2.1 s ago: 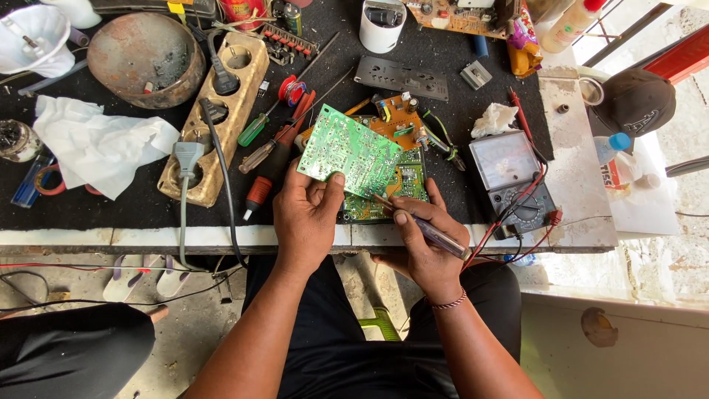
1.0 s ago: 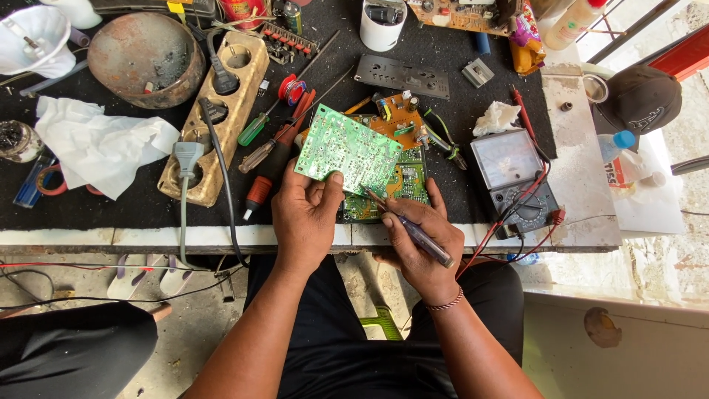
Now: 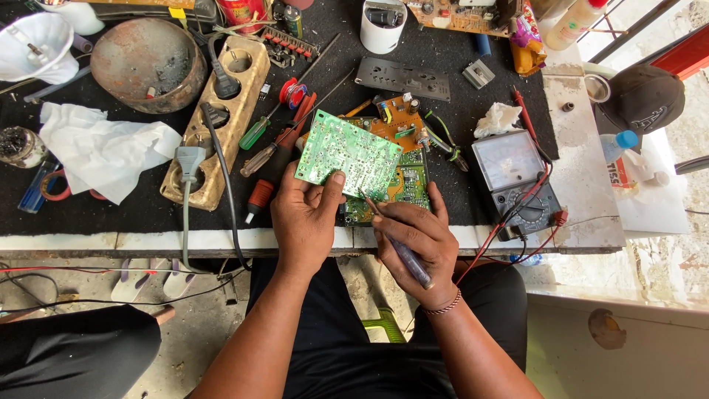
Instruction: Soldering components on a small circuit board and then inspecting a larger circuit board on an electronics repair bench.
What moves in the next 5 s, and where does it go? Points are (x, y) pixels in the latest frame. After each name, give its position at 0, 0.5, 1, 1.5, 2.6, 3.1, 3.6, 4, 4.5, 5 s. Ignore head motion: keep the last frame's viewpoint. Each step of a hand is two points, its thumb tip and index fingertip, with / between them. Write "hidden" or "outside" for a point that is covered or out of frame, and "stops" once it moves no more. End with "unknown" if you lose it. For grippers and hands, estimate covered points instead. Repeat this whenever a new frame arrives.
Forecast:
right hand: (377, 231)/(373, 225) (377, 231)/(367, 232) (377, 233)/(366, 242) (378, 231)/(366, 239) (375, 232)/(368, 239) (376, 231)/(368, 236) (377, 227)/(369, 233) (375, 229)/(367, 234) (375, 221)/(367, 222) (374, 222)/(368, 222)

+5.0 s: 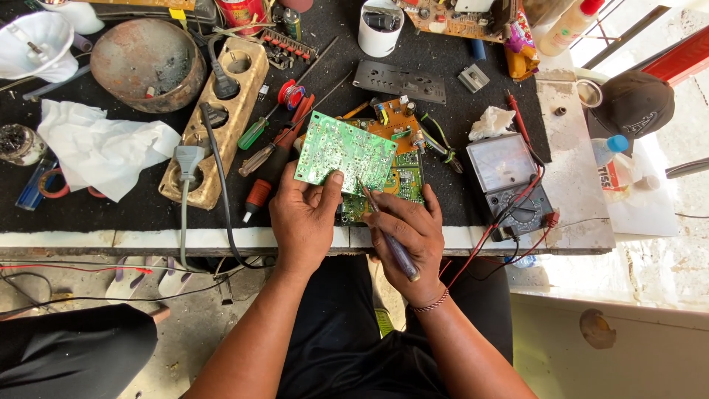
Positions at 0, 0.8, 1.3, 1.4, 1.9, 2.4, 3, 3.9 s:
small green-and-yellow circuit board: (346, 155) (347, 156) (347, 153) (347, 154) (346, 156) (345, 154) (343, 157) (351, 170)
purple-handled pointed tool: (393, 243) (397, 236) (398, 240) (398, 241) (403, 231) (400, 234) (438, 238) (433, 237)
left hand: (336, 175)/(322, 165) (337, 176)/(323, 165) (339, 174)/(324, 164) (338, 175)/(325, 165) (337, 173)/(325, 164) (335, 173)/(319, 158) (320, 173)/(303, 144) (331, 175)/(315, 149)
right hand: (370, 222)/(364, 222) (376, 217)/(370, 215) (370, 222)/(368, 217) (371, 223)/(368, 217) (378, 217)/(378, 203) (382, 223)/(374, 204) (411, 217)/(412, 209) (404, 218)/(409, 211)

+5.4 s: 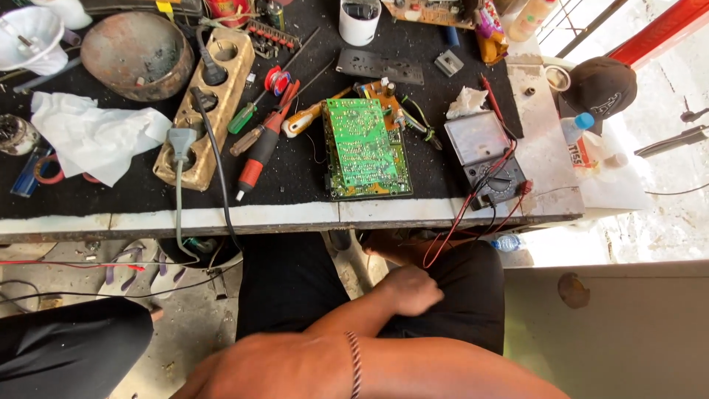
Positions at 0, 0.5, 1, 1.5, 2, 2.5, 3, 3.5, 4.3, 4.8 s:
small green-and-yellow circuit board: (360, 141) (360, 141) (360, 141) (360, 141) (360, 141) (363, 145) (372, 167) (372, 173) stops
purple-handled pointed tool: hidden hidden hidden hidden (410, 206) (409, 152) (421, 158) (412, 167) (405, 172) (404, 173)
left hand: (424, 301)/(423, 305) (396, 311)/(394, 316) (389, 307)/(386, 310) (407, 318)/(401, 319) (403, 309)/(391, 309) (347, 156)/(327, 138) (341, 160)/(354, 158) (338, 170)/(352, 170) (341, 168)/(342, 164) (339, 169)/(341, 164)
right hand: (410, 361)/(230, 374) outside (336, 355)/outside unknown

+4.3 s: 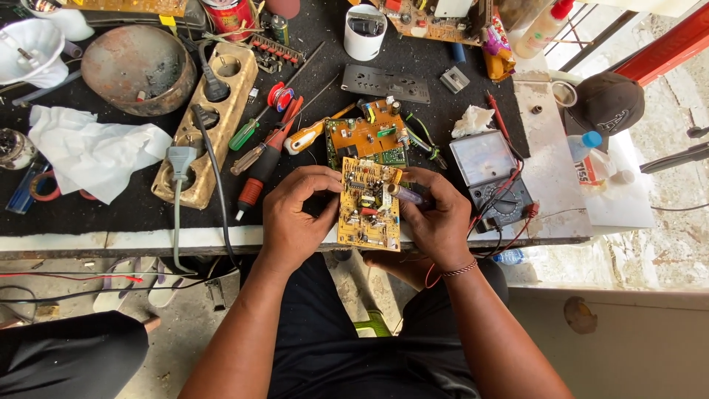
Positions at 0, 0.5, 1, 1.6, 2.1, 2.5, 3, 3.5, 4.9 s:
small green-and-yellow circuit board: (370, 204) (369, 203) (368, 205) (369, 205) (367, 203) (367, 202) (377, 200) (377, 197) (398, 78)
purple-handled pointed tool: (408, 195) (407, 196) (405, 198) (406, 195) (407, 195) (406, 194) (408, 189) (415, 196) (420, 87)
left hand: (341, 191)/(342, 188) (339, 192)/(341, 189) (336, 195)/(345, 174) (337, 194)/(356, 168) (338, 196)/(354, 166) (337, 196)/(350, 164) (341, 195)/(345, 169) (340, 193)/(340, 167) (341, 187)/(339, 173)
right hand: (397, 191)/(405, 178) (396, 189)/(405, 175) (396, 193)/(406, 178) (398, 194)/(406, 174) (397, 192)/(403, 178) (396, 192)/(403, 178) (393, 191)/(401, 176) (403, 195)/(404, 178) (420, 91)/(420, 77)

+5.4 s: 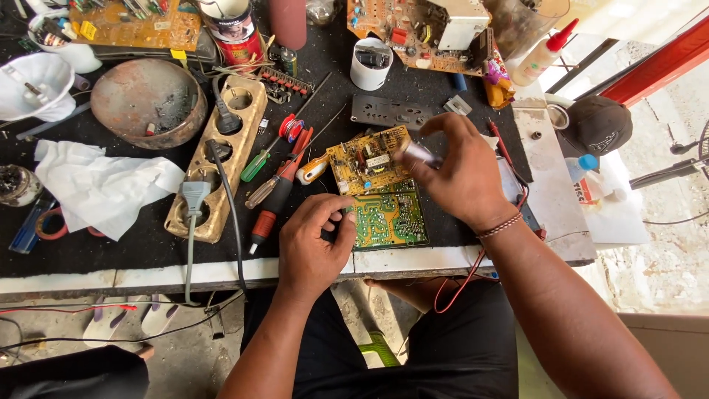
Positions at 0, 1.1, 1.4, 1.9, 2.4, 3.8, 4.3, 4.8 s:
small green-and-yellow circuit board: (371, 161) (389, 147) (454, 98) (437, 96) (422, 81) (422, 81) hidden hidden
purple-handled pointed tool: (421, 154) (444, 118) (509, 79) (491, 84) (400, 115) (427, 128) (501, 41) (509, 22)
dark perforated metal plate: (393, 112) (393, 112) (393, 112) (393, 112) (387, 111) (436, 96) (441, 100) (441, 100)
large brown circuit board: (421, 33) (421, 33) (421, 33) (421, 33) (421, 33) (421, 33) (421, 33) (422, 12)
left hand: (349, 214)/(351, 200) (350, 211)/(338, 179) (355, 213)/(343, 186) (365, 219)/(357, 200) (373, 224)/(364, 201) stops
right hand: (400, 164)/(422, 139) (416, 135)/(421, 130) (478, 92)/(481, 107) (468, 96)/(484, 108) (393, 134)/(399, 108) (437, 120)/(433, 111) (484, 58)/(495, 63) (493, 38)/(504, 43)

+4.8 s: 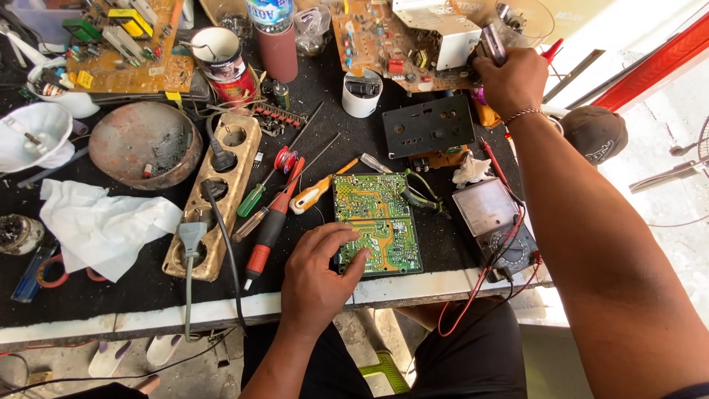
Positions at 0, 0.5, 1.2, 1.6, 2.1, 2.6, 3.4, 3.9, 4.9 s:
purple-handled pointed tool: (493, 45) (541, 41) (500, 218) (451, 203) (493, 48) (496, 53) (473, 264) (457, 294) (457, 297)
large brown circuit board: (407, 41) (408, 50) (375, 226) (367, 219) (371, 210) (370, 213) (357, 221) (354, 223) (353, 216)
beige vented metal shield: (443, 28) (472, 24) (415, 186) (409, 184) (444, 48) (430, 55) stops
left hand: (366, 251)/(358, 236) (362, 250)/(338, 213) (316, 238)/(306, 212) (316, 238)/(305, 214) (316, 242)/(304, 215) (315, 242)/(302, 213) (274, 240)/(262, 213) (306, 237)/(295, 215) (341, 278)/(326, 239)
right hand: (479, 62)/(490, 65) (515, 57)/(530, 83) (477, 222)/(487, 201) (422, 226)/(446, 179) (458, 76)/(482, 59) (464, 74)/(480, 84) (446, 265)/(458, 244) (432, 280)/(442, 253) (437, 282)/(438, 257)

